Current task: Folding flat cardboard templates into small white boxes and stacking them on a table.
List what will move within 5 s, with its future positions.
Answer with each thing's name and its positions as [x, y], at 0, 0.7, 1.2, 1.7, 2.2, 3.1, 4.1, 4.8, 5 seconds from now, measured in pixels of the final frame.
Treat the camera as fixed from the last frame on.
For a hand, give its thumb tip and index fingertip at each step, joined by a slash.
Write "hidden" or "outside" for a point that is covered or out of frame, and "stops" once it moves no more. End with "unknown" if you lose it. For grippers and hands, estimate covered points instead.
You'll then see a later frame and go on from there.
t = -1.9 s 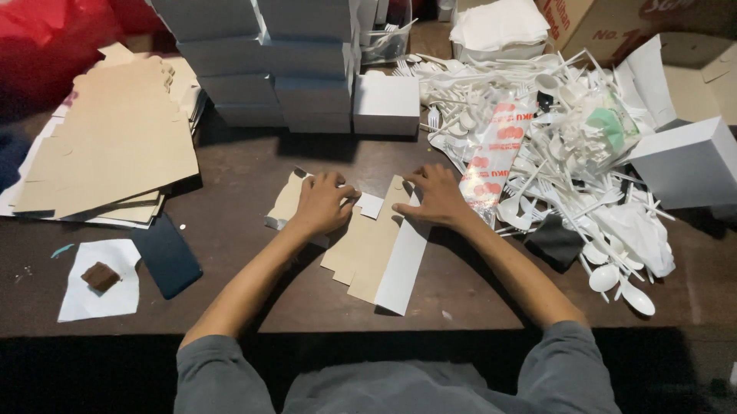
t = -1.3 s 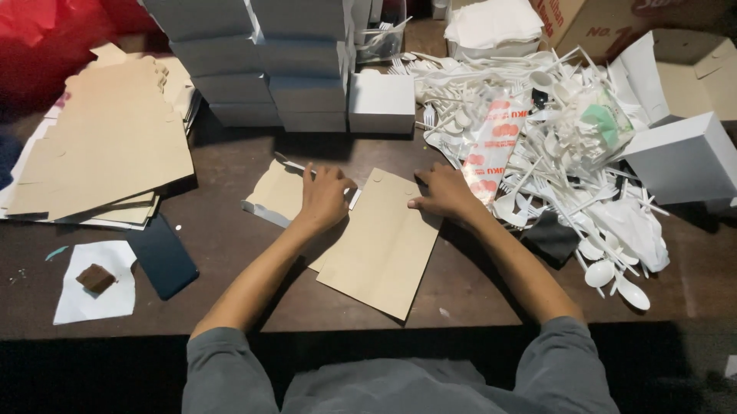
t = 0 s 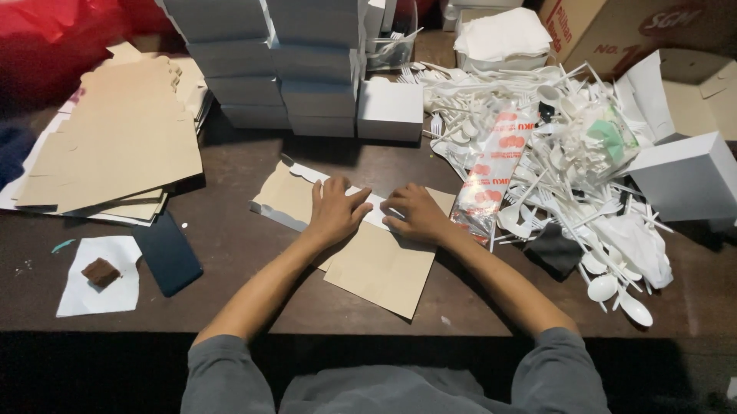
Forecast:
tan and white cardboard box template: [355, 235] [352, 236] [354, 234] [353, 233] [344, 227] [329, 225] [327, 221] [326, 226] [340, 244]
left hand: [372, 204]/[367, 193] [368, 203]/[366, 191] [381, 212]/[390, 205] [374, 211]/[372, 199] [355, 204]/[352, 198] [394, 209]/[390, 191] [392, 208]/[384, 189] [393, 202]/[391, 184] [390, 202]/[373, 182]
right hand: [383, 220]/[383, 211] [400, 220]/[394, 208] [405, 219]/[400, 211] [406, 216]/[408, 207] [406, 220]/[428, 169] [402, 203]/[396, 190] [409, 202]/[408, 182] [401, 213]/[411, 186] [397, 234]/[403, 190]

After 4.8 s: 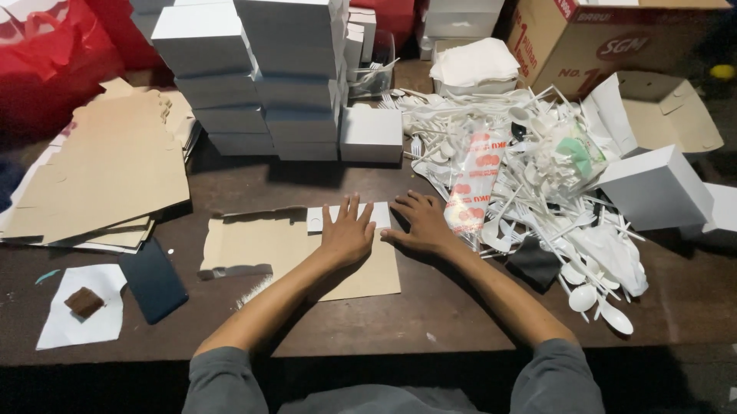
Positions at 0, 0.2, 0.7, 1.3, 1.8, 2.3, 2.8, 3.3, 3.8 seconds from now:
tan and white cardboard box template: [309, 248] [323, 266] [360, 285] [371, 273] [375, 274] [374, 274] [372, 285] stops
left hand: [373, 222]/[371, 205] [371, 223]/[355, 204] [361, 215]/[342, 203] [348, 218]/[331, 200] [347, 220]/[330, 203] [346, 220]/[330, 204] [349, 220]/[346, 197] [365, 219]/[364, 202] [364, 219]/[362, 202]
right hand: [382, 233]/[391, 206] [378, 254]/[384, 210] [391, 208]/[415, 191] [384, 217]/[410, 172] [379, 212]/[400, 172] [366, 210]/[400, 174] [358, 232]/[357, 206] [370, 212]/[376, 193] [378, 227]/[380, 204]

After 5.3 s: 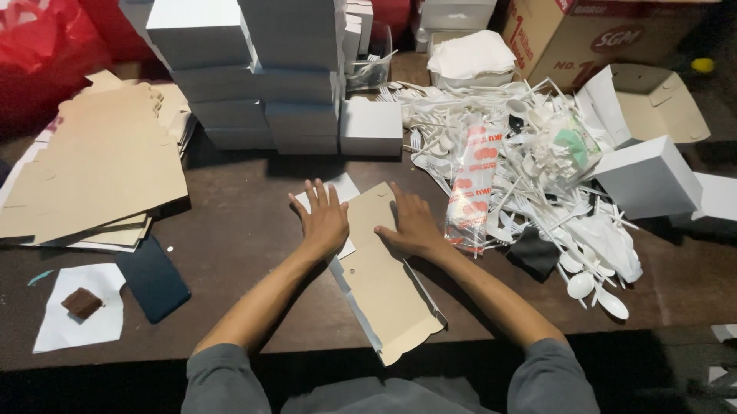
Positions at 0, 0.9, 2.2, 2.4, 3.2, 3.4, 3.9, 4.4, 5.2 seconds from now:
tan and white cardboard box template: [368, 265] [366, 263] [367, 258] [364, 252] [355, 239] [356, 239] [357, 236] [352, 232] [327, 230]
left hand: [345, 202]/[331, 188] [345, 203]/[339, 189] [340, 203]/[328, 188] [329, 204]/[322, 183] [358, 215]/[354, 201] [361, 214]/[354, 199] [359, 214]/[354, 201] [353, 211]/[345, 201] [354, 218]/[356, 207]
right hand: [374, 229]/[394, 185] [354, 218]/[350, 192] [379, 250]/[387, 219] [374, 243]/[388, 202] [371, 219]/[357, 199] [368, 216]/[360, 207] [377, 219]/[377, 212] [395, 227]/[394, 207] [367, 218]/[363, 216]

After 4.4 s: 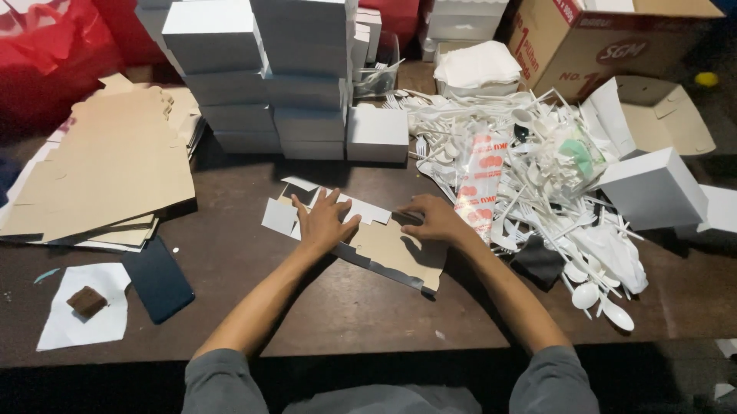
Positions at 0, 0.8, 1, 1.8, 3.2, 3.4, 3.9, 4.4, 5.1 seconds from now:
tan and white cardboard box template: [357, 235] [332, 233] [333, 233] [331, 234] [333, 236] [328, 234] [322, 239] [360, 270] [388, 272]
left hand: [358, 214]/[351, 204] [360, 220]/[362, 210] [366, 216]/[366, 208] [362, 211]/[356, 210] [360, 211]/[355, 209] [351, 207]/[346, 207] [349, 209]/[347, 200] [339, 221]/[336, 212] [350, 210]/[349, 183]
right hand: [400, 230]/[399, 211] [372, 221]/[368, 219] [373, 221]/[368, 216] [370, 223]/[363, 212] [399, 209]/[399, 199] [396, 209]/[400, 199] [393, 201]/[402, 179] [399, 204]/[411, 197] [423, 204]/[416, 177]

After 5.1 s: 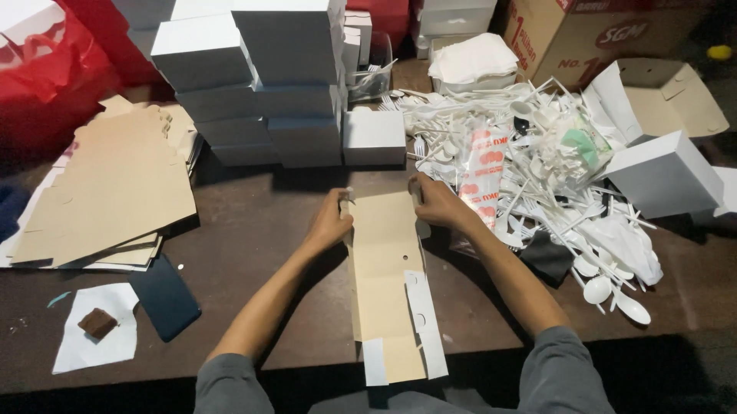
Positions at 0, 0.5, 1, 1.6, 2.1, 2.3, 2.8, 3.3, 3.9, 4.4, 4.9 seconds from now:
tan and white cardboard box template: [389, 279] [390, 264] [389, 266] [389, 253] [381, 224] [379, 222] [370, 218] [366, 212] [362, 207] [352, 207] [361, 207]
left hand: [347, 218]/[345, 191] [343, 205]/[343, 168] [348, 185]/[342, 162] [396, 151]/[393, 151] [357, 136]/[356, 135] [348, 135]/[348, 132] [375, 131]/[372, 127] [377, 137]/[374, 135] [368, 129]/[369, 136] [365, 135]/[365, 143] [386, 146]/[387, 141]
right hand: [421, 209]/[413, 181] [421, 192]/[409, 161] [418, 200]/[405, 161] [401, 171]/[398, 160] [377, 145]/[376, 144] [376, 146]/[375, 143] [383, 126]/[385, 127] [384, 126]/[384, 129] [370, 132]/[373, 125] [367, 139]/[368, 125] [398, 125]/[396, 125]

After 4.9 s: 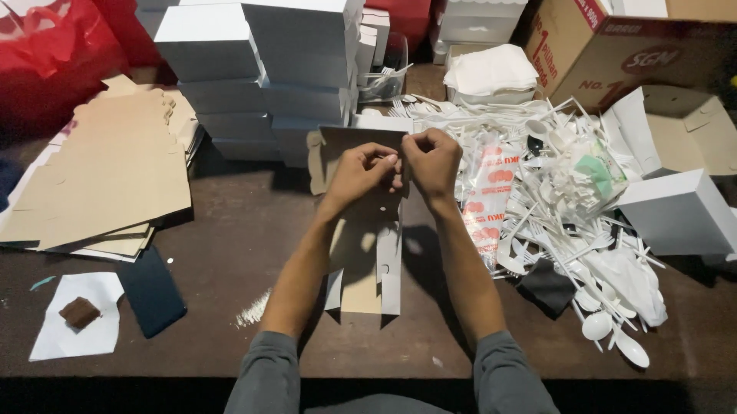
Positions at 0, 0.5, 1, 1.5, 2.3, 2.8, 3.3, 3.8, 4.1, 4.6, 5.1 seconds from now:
tan and white cardboard box template: [364, 219] [388, 207] [385, 209] [385, 210] [402, 213] [408, 217] [410, 213] [386, 209] [376, 212] [367, 226] [360, 270]
left hand: [396, 159]/[397, 152] [349, 129]/[348, 126] [368, 133]/[370, 134] [370, 134]/[371, 134] [383, 146]/[368, 112] [369, 132]/[364, 132] [376, 136]/[370, 140] [339, 131]/[333, 134] [316, 141]/[310, 127] [286, 191]/[282, 167] [357, 223]/[359, 189]
right hand: [411, 137]/[408, 137] [443, 129]/[444, 128] [380, 134]/[387, 134] [385, 138]/[375, 132] [385, 147]/[380, 147] [378, 142]/[379, 153] [381, 146]/[379, 144] [412, 134]/[412, 126] [401, 238]/[423, 196] [419, 204]/[410, 190] [392, 212]/[373, 208]

